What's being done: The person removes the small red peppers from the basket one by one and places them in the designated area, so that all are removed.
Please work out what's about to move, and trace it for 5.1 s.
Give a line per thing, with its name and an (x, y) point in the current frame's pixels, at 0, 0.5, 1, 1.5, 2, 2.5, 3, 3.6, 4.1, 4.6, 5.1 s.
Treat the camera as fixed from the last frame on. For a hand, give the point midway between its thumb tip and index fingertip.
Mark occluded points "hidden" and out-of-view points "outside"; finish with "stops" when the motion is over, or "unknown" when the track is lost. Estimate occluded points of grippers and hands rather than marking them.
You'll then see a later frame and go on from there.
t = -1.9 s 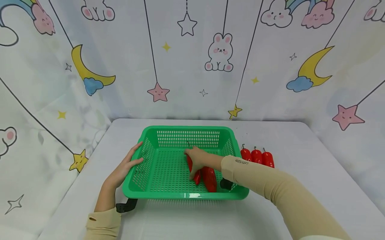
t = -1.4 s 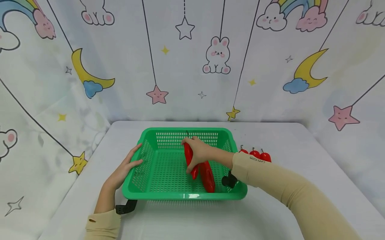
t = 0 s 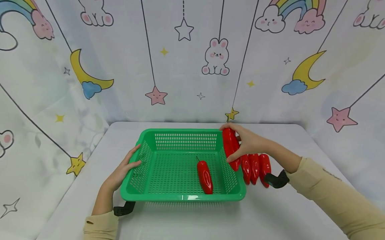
red pepper: (231, 148) (241, 146) (255, 146) (269, 149) (279, 152) (281, 157) (280, 165) (279, 169) (278, 170) stops
right hand: (224, 144) (234, 143) (249, 144) (260, 146) (269, 148) (273, 153) (272, 161) (272, 164) (270, 166) (270, 166) (277, 158)

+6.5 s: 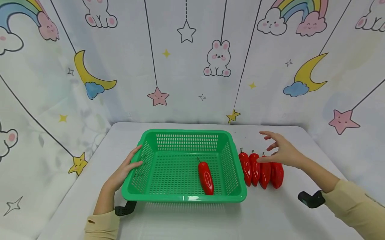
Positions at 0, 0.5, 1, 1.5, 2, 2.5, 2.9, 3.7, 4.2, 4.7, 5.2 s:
right hand: (261, 146) (251, 144) (238, 144) (220, 148) (208, 158) (203, 168) (200, 171) (198, 174) (200, 177) stops

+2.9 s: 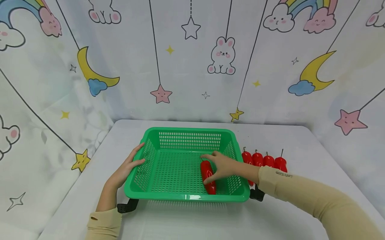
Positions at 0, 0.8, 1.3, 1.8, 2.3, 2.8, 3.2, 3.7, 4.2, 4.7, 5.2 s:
red pepper: (208, 177) (208, 178) (210, 178) (212, 177) (212, 176) (217, 170) (222, 166) (230, 162) (241, 160) (250, 159) (258, 160)
right hand: (203, 170) (200, 173) (202, 176) (204, 176) (203, 174) (208, 166) (213, 161) (221, 156) (231, 154) (242, 152) (249, 152)

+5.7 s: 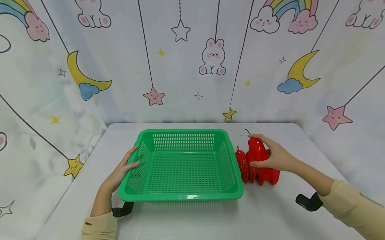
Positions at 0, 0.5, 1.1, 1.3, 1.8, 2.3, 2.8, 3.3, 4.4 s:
red pepper: (259, 157) (270, 159) (277, 161) (281, 161) (282, 165) (282, 169) (280, 168) (280, 168) (284, 172)
right hand: (252, 151) (263, 151) (271, 154) (274, 154) (278, 158) (277, 161) (276, 161) (276, 161) (280, 165)

